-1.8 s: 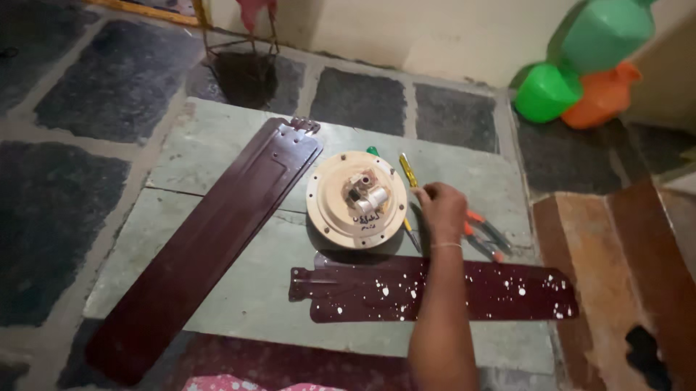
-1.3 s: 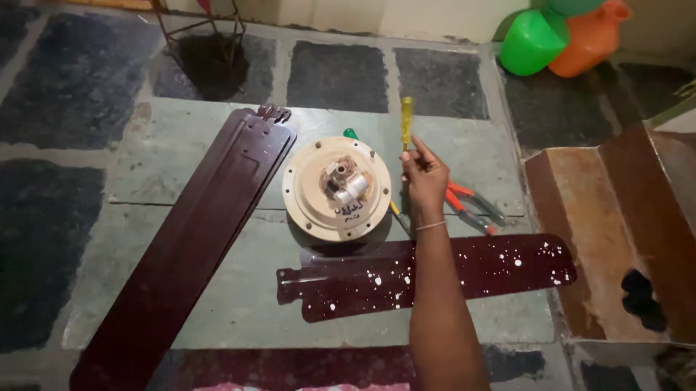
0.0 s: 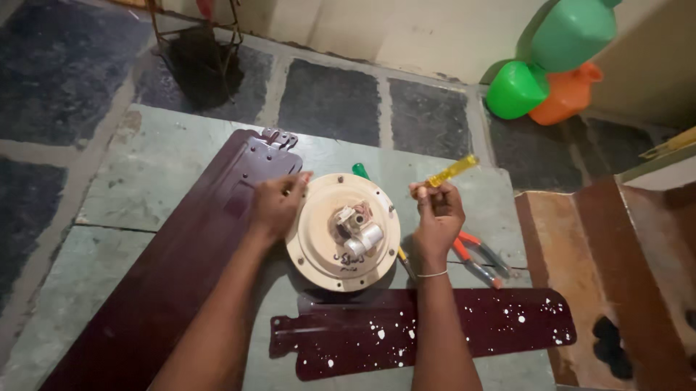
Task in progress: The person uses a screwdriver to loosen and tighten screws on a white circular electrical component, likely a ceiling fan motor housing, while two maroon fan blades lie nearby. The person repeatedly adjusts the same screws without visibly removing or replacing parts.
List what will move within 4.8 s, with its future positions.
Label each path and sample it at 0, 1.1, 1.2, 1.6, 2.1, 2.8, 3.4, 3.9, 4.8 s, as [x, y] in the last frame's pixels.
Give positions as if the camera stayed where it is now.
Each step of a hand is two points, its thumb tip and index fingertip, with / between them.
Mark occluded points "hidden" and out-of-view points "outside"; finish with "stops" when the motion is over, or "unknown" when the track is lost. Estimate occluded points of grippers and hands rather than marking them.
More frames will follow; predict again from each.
small yellow screwdriver: [446, 175] [422, 196] [420, 197] [414, 198] [411, 201] [424, 206] [399, 219] [383, 222] [383, 222]
large green-handled screwdriver: [361, 172] [361, 172] [361, 172] [361, 172] [361, 172] [361, 172] [361, 172] [362, 171] [440, 188]
left hand: [305, 176]/[308, 172] [316, 189]/[332, 176] stops
right hand: [420, 188]/[428, 183] [409, 203]/[427, 189] [408, 203]/[426, 192] [405, 203]/[425, 192] [403, 204]/[442, 179] [415, 202]/[456, 180] [406, 229]/[418, 211] [394, 247]/[402, 235] [419, 244]/[436, 234]

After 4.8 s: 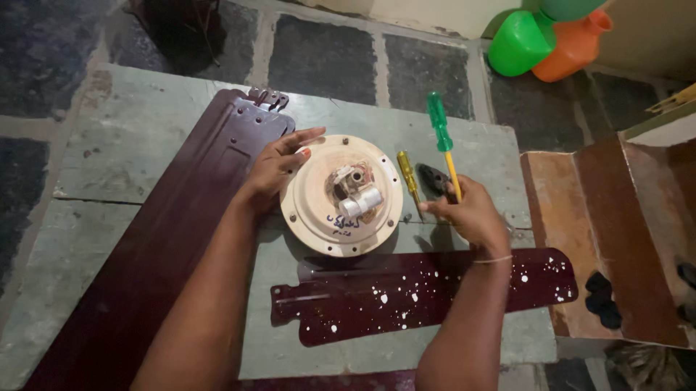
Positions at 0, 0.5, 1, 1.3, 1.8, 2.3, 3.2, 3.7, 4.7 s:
large green-handled screwdriver: [445, 147] [408, 155] [440, 133] [408, 148] [385, 174] [374, 164] [500, 118] [495, 153] [489, 155]
right hand: [421, 207]/[439, 196] [408, 212]/[423, 194] [414, 172]/[430, 180] [403, 178]/[423, 184] [405, 180]/[419, 185] [400, 181]/[420, 186] [446, 156]/[444, 144] [424, 162]/[433, 157] [422, 165]/[432, 161]

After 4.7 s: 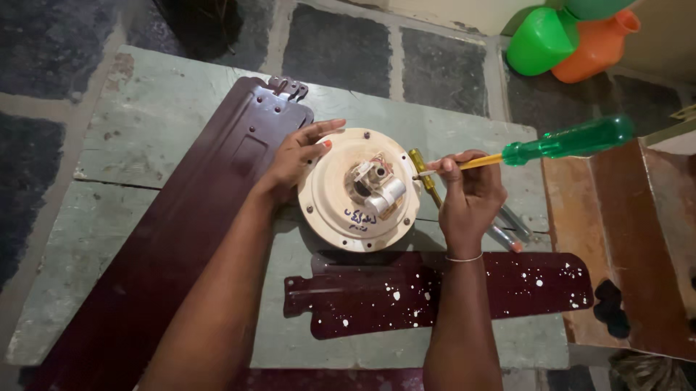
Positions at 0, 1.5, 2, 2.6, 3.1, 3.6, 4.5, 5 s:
large green-handled screwdriver: [519, 153] [515, 148] [514, 146] [504, 145] [546, 138] [445, 155] [430, 159] [480, 126]
right hand: [447, 161]/[457, 157] [445, 157]/[455, 153] [446, 157]/[456, 155] [439, 158]/[447, 158] [483, 155]/[486, 158] [433, 213]/[447, 197] [422, 217]/[444, 202] [440, 178]/[465, 177]

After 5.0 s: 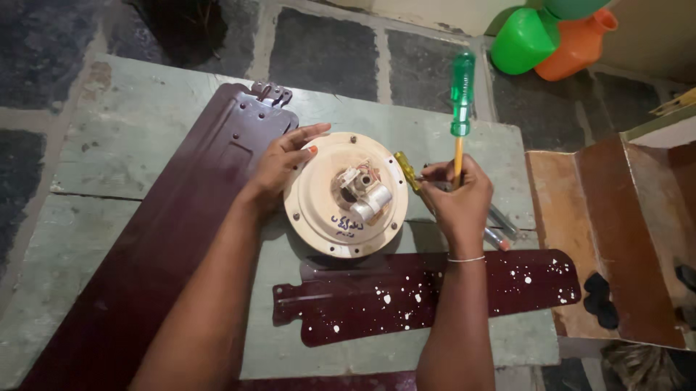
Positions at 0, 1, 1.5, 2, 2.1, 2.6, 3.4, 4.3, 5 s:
large green-handled screwdriver: [460, 127] [419, 137] [442, 134] [421, 144] [423, 148] [420, 146] [478, 125] [500, 148] [492, 145]
right hand: [423, 180]/[447, 178] [406, 184]/[420, 183] [410, 179]/[435, 185] [407, 181]/[415, 181] [405, 182]/[418, 186] [405, 179]/[427, 189] [434, 163]/[442, 170] [435, 160]/[438, 157] [427, 159]/[434, 148]

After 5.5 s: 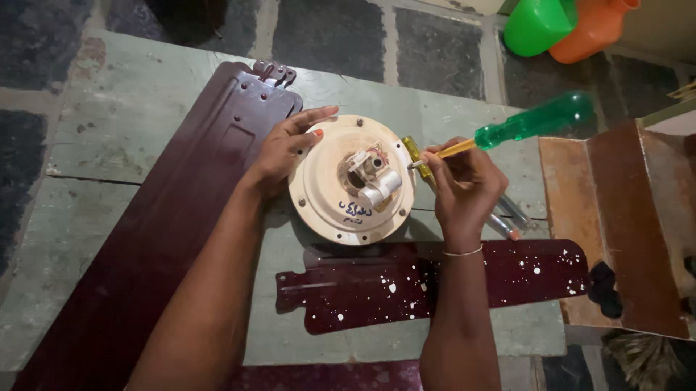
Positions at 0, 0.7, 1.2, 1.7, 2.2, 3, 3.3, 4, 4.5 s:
large green-handled screwdriver: [494, 136] [497, 126] [489, 133] [494, 125] [497, 124] [491, 109] [492, 112] [496, 120] [494, 118]

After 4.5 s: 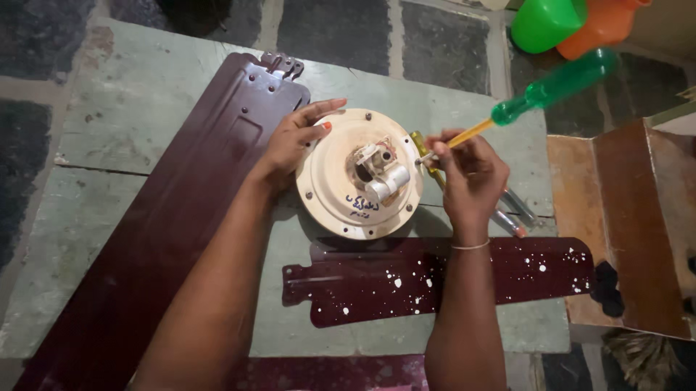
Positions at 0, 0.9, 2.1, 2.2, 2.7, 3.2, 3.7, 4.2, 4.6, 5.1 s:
white round fan motor housing: [359, 174] [361, 174] [360, 173] [359, 173] [360, 174] [361, 168] [360, 148] stops
large green-handled screwdriver: [508, 112] [521, 113] [506, 111] [505, 111] [555, 115] [550, 95] [526, 131] [530, 156] [531, 124] [493, 94]
left hand: [328, 129]/[344, 105] [328, 129]/[344, 105] [327, 129]/[344, 106] [328, 129]/[343, 106] [328, 129]/[343, 106] [328, 119]/[337, 94] [311, 107]/[316, 85] [316, 108]/[325, 89] [341, 124]/[335, 104] [373, 163]/[363, 96]
right hand: [436, 141]/[443, 131] [451, 141]/[462, 125] [448, 140]/[459, 132] [448, 140]/[462, 131] [473, 138]/[491, 120] [474, 134]/[497, 115] [453, 154]/[477, 141] [457, 164]/[483, 152] [477, 153]/[493, 145] [472, 140]/[477, 131]

